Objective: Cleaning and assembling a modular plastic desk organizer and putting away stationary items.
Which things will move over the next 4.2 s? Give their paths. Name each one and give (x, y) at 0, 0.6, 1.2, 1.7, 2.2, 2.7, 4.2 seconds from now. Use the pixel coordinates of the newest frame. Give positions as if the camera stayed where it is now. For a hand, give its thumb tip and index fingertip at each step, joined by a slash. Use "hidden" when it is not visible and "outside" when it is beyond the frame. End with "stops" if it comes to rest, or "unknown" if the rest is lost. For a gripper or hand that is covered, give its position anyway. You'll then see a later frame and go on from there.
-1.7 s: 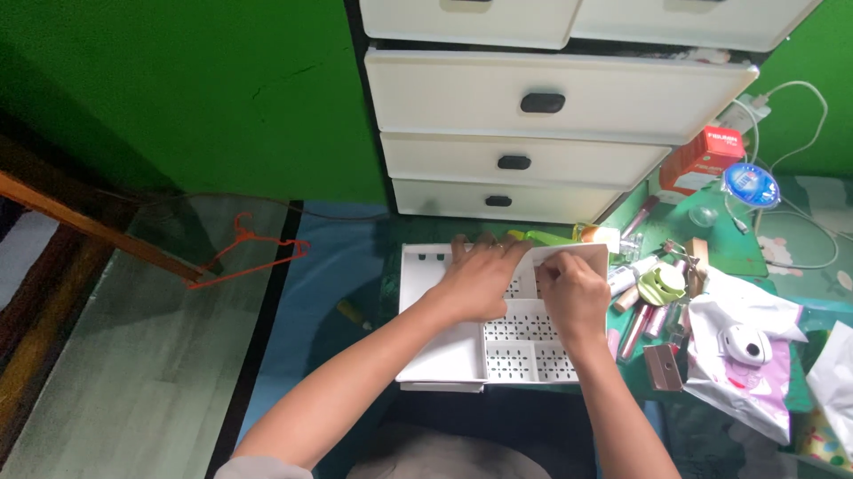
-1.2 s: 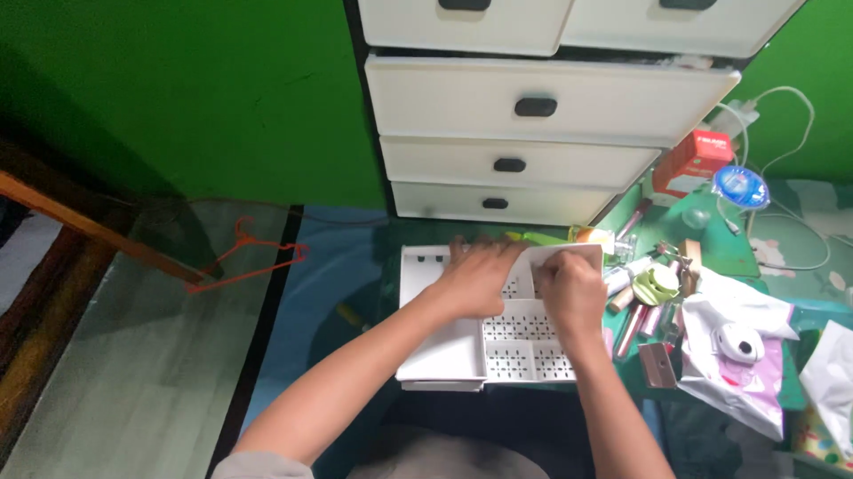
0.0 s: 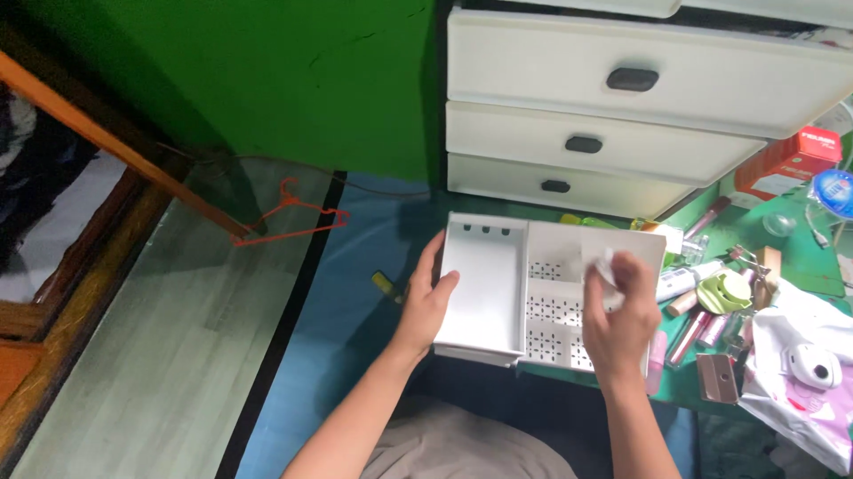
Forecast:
white plastic desk organizer: (544, 294) (552, 288) (552, 291) (556, 286) (525, 279) stops
white drawer with small clips and cases: (476, 355) (474, 342) (467, 383) (560, 408) (651, 432) outside outside
crumpled white wipe: (600, 273) (494, 369) (479, 437) (589, 464) outside outside outside
left hand: (459, 273)/(449, 232) (449, 291)/(452, 261) (447, 293)/(453, 260) (448, 289)/(452, 253) (488, 357)/(478, 328) (538, 373)/(534, 346) outside
right hand: (594, 270)/(614, 258) (483, 353)/(494, 340) (479, 420)/(480, 409) unknown

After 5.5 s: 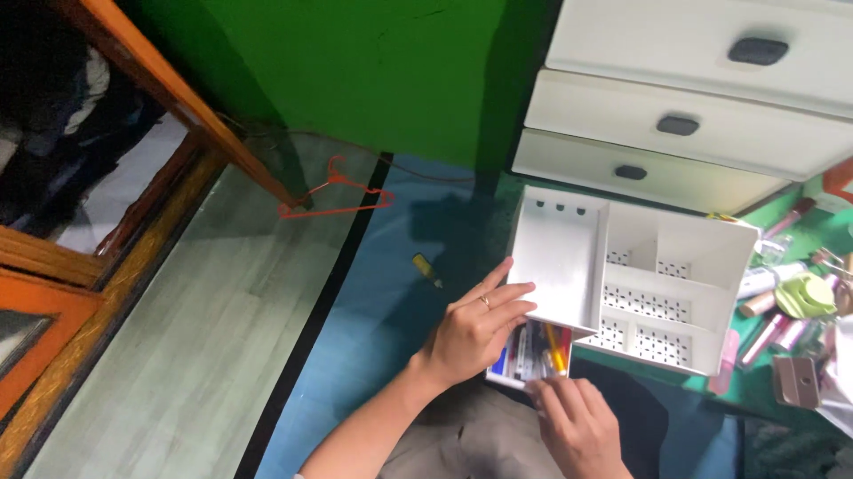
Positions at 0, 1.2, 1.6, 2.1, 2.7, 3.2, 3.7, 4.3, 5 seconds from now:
white plastic desk organizer: (626, 282) (534, 228) (534, 228) (534, 228) (534, 228) (534, 228) (630, 297) (607, 307) (601, 309)
white drawer with pens: (530, 353) outside outside outside outside hidden hidden hidden hidden
crumpled white wipe: hidden hidden outside outside outside (720, 356) (665, 295) (617, 242) (669, 258)
left hand: (521, 323)/(530, 309) outside outside outside outside (580, 341)/(603, 323) (508, 256)/(513, 205) (619, 303)/(599, 236) (611, 304)/(599, 239)
right hand: (546, 397)/(540, 379) outside outside outside outside (717, 356)/(749, 341) (548, 307)/(525, 285) (620, 242)/(622, 229) (658, 272)/(658, 261)

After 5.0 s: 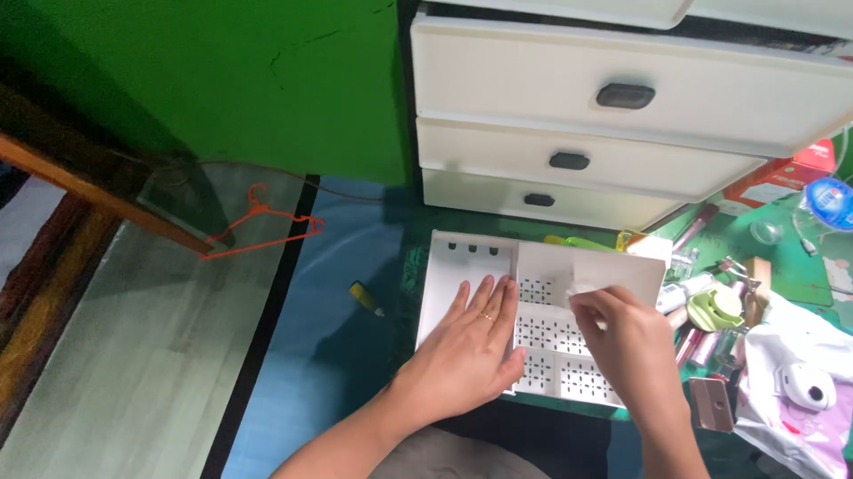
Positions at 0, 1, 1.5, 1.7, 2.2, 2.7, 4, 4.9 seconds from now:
left hand: (523, 356)/(507, 285) (423, 304)/(428, 243) (419, 307)/(421, 246) (432, 297)/(429, 243) (500, 319)/(503, 283) (501, 322)/(500, 286) (503, 339)/(506, 310) (502, 341)/(503, 316)
right hand: (571, 306)/(571, 294) (557, 341)/(586, 349) (510, 356)/(515, 331) (517, 352)/(512, 331) (542, 364)/(580, 348) (522, 370)/(568, 347) (529, 330)/(533, 315) (534, 334)/(538, 310)

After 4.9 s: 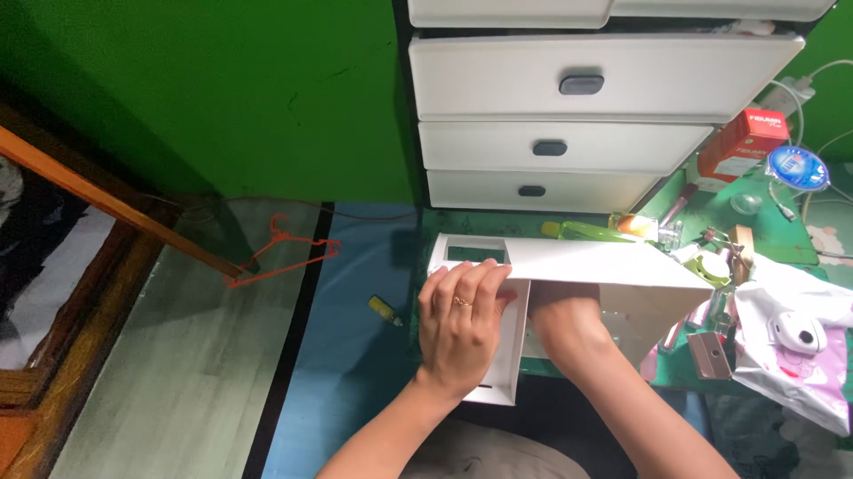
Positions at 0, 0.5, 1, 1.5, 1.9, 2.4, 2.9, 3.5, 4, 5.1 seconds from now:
crumpled white wipe: hidden (569, 299) (585, 305) (600, 310) hidden hidden hidden hidden (598, 293) (556, 320)
left hand: (507, 295)/(504, 268) (504, 293)/(501, 267) (497, 297)/(501, 273) (504, 293)/(499, 273) (496, 298)/(502, 274) (508, 295)/(504, 273) (502, 297)/(503, 270) (503, 297)/(503, 270) (500, 264)/(492, 238) (505, 264)/(496, 238)
right hand: (540, 305)/(541, 283) (557, 343)/(559, 308) (592, 331)/(606, 314) (596, 331)/(611, 324) (532, 338)/(531, 336) (602, 333)/(610, 329) (566, 322)/(596, 296) (610, 282)/(610, 259) (597, 314)/(598, 283) (555, 335)/(554, 331)

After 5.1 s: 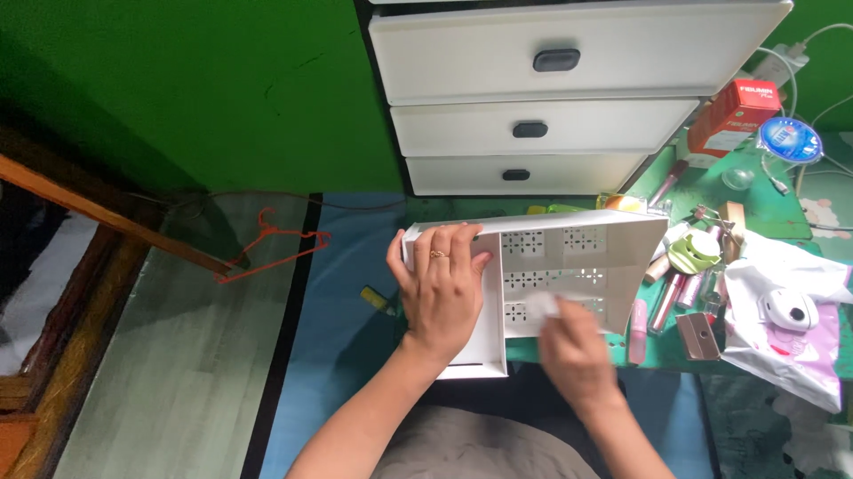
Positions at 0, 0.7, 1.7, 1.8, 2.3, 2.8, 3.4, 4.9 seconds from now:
crumpled white wipe: (542, 307) (565, 317) (528, 321) (536, 320) (551, 316) (567, 311) hidden hidden
right hand: (542, 323)/(541, 318) (545, 332)/(559, 310) (521, 349)/(544, 310) (523, 355)/(540, 321) (547, 354)/(531, 321) (572, 350)/(559, 313) (585, 332)/(578, 313) (519, 352)/(529, 318)

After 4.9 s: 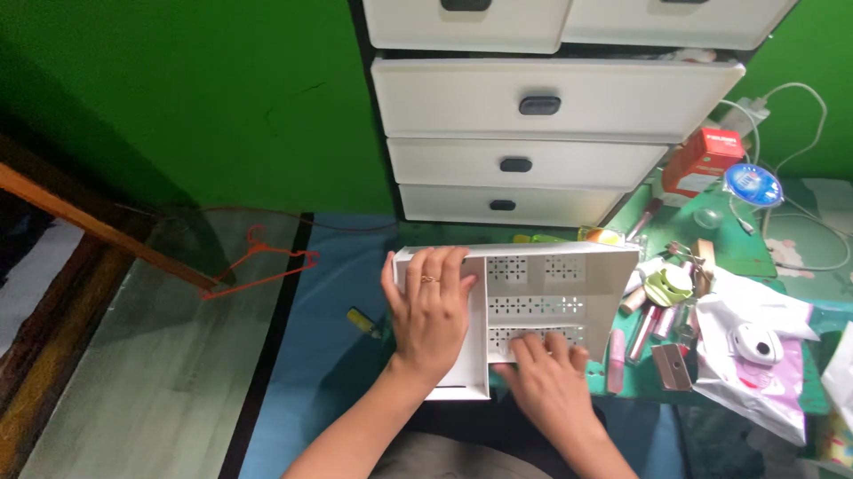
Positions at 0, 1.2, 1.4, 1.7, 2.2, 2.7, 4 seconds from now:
crumpled white wipe: hidden hidden (544, 268) (543, 272) (515, 275) (481, 279) (556, 361)
left hand: (470, 277)/(460, 250) (467, 273)/(457, 247) (468, 270)/(458, 243) (469, 275)/(458, 249) (466, 278)/(456, 252) (406, 275)/(425, 222) (434, 346)/(413, 329)
right hand: (495, 376)/(506, 343) (539, 257)/(556, 261) (533, 270)/(547, 270) (540, 272)/(549, 270) (498, 268)/(498, 261) (484, 289)/(488, 273) (574, 347)/(571, 331)

